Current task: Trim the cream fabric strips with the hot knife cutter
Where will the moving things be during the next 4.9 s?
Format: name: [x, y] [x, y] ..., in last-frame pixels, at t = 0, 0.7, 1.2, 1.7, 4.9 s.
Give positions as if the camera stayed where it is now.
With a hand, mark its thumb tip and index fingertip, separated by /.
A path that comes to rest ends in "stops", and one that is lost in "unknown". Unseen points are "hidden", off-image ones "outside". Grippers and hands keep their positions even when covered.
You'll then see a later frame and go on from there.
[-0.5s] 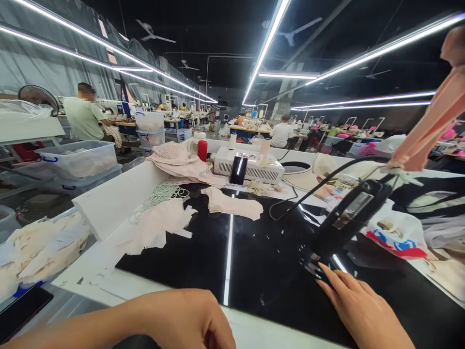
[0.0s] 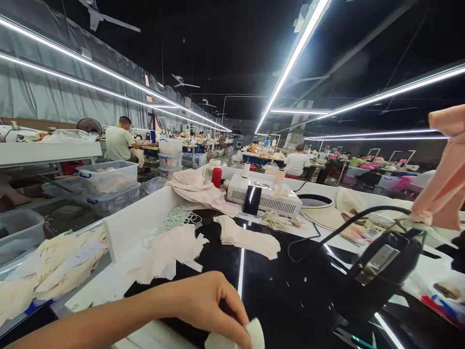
cream fabric piece: [240, 338] [247, 214] [245, 236] stops
left hand: outside/[247, 346] [231, 212]/[236, 215] [224, 230]/[231, 233] [207, 222]/[211, 224] [208, 314]/[198, 322]

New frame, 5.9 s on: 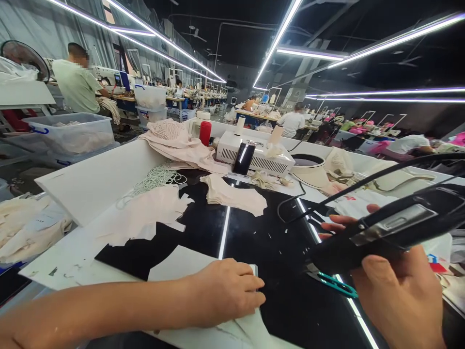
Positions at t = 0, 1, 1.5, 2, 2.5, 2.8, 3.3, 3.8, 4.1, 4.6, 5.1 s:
black hot knife cutter: [385, 231] [327, 220] [325, 222] [325, 223] [325, 222] [325, 221] [324, 223] [323, 222] [324, 220] [329, 215] [318, 218]
cream fabric piece: [207, 286] [200, 286] [199, 285] [198, 282] [198, 281] [197, 281] [195, 281] [196, 281] [192, 280] [187, 279] [185, 276]
left hand: [252, 305]/[251, 303] [261, 321]/[257, 294] [260, 319]/[257, 293] [260, 311]/[254, 290] [259, 308]/[253, 289] [259, 308]/[254, 289] [257, 311]/[251, 284] [259, 312]/[252, 285] [256, 308]/[251, 285] [251, 308]/[248, 284] [249, 307]/[248, 282]
right hand: [354, 241]/[357, 215] [292, 220]/[308, 205] [294, 223]/[306, 205] [292, 223]/[307, 207] [292, 224]/[305, 206] [291, 223]/[305, 206] [293, 223]/[308, 206] [288, 221]/[304, 206] [289, 222]/[302, 207] [288, 220]/[300, 205] [281, 222]/[293, 206]

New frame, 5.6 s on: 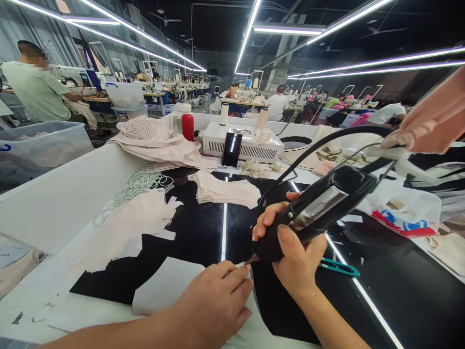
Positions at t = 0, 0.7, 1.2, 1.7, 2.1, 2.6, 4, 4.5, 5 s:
black hot knife cutter: [314, 210] [404, 252] [390, 256] [367, 247] [364, 245] [367, 245] [390, 257] [380, 262] [387, 264]
cream fabric piece: [182, 288] [187, 270] [191, 269] [189, 271] [187, 269] [186, 267] [186, 268] [186, 269] [185, 264]
left hand: [256, 305]/[250, 282] [248, 286]/[252, 292] [265, 300]/[261, 309] [270, 294]/[255, 308] [266, 294]/[255, 299] [265, 295]/[253, 302] [269, 299]/[258, 301] [270, 301]/[265, 298] [252, 289]/[244, 290]
right hand: [273, 219]/[287, 198] [342, 262]/[346, 230] [332, 268]/[337, 234] [308, 254]/[331, 246] [308, 252]/[328, 246] [311, 251]/[330, 245] [318, 259]/[340, 245] [311, 262]/[342, 251] [317, 268]/[337, 243]

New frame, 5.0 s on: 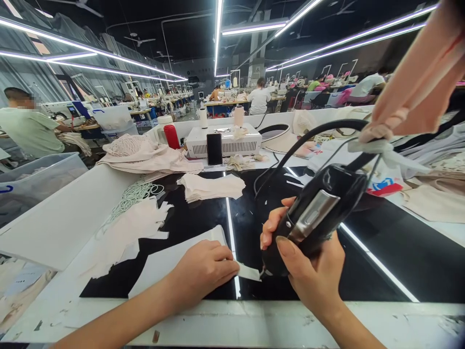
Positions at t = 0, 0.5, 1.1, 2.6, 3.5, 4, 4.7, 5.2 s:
black hot knife cutter: [314, 215] [321, 214] [318, 217] [299, 211] [299, 219] [307, 211] [300, 194] [281, 197]
cream fabric piece: [179, 258] [179, 260] [183, 261] [186, 262] [186, 262] [181, 259] [220, 280] [205, 282]
left hand: [239, 268]/[236, 272] [232, 261]/[235, 267] [237, 271]/[235, 280] [236, 268]/[237, 279] [235, 267]/[239, 279] [225, 258]/[236, 261] [223, 271]/[221, 269] [230, 275]/[235, 258]
right hand: [269, 231]/[283, 208] [277, 229]/[286, 207] [279, 230]/[289, 207] [263, 216]/[283, 199] [267, 226]/[285, 204] [269, 223]/[282, 201] [262, 206]/[277, 190] [248, 208]/[260, 200]

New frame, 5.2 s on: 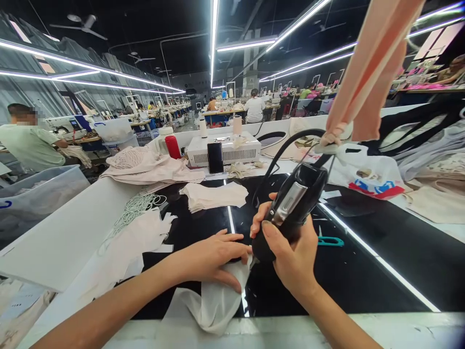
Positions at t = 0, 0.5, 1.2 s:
black hot knife cutter: [291, 206] [271, 207] [287, 205]
right hand: [257, 218]/[269, 209] [243, 220]/[255, 214] [254, 217]/[266, 209]

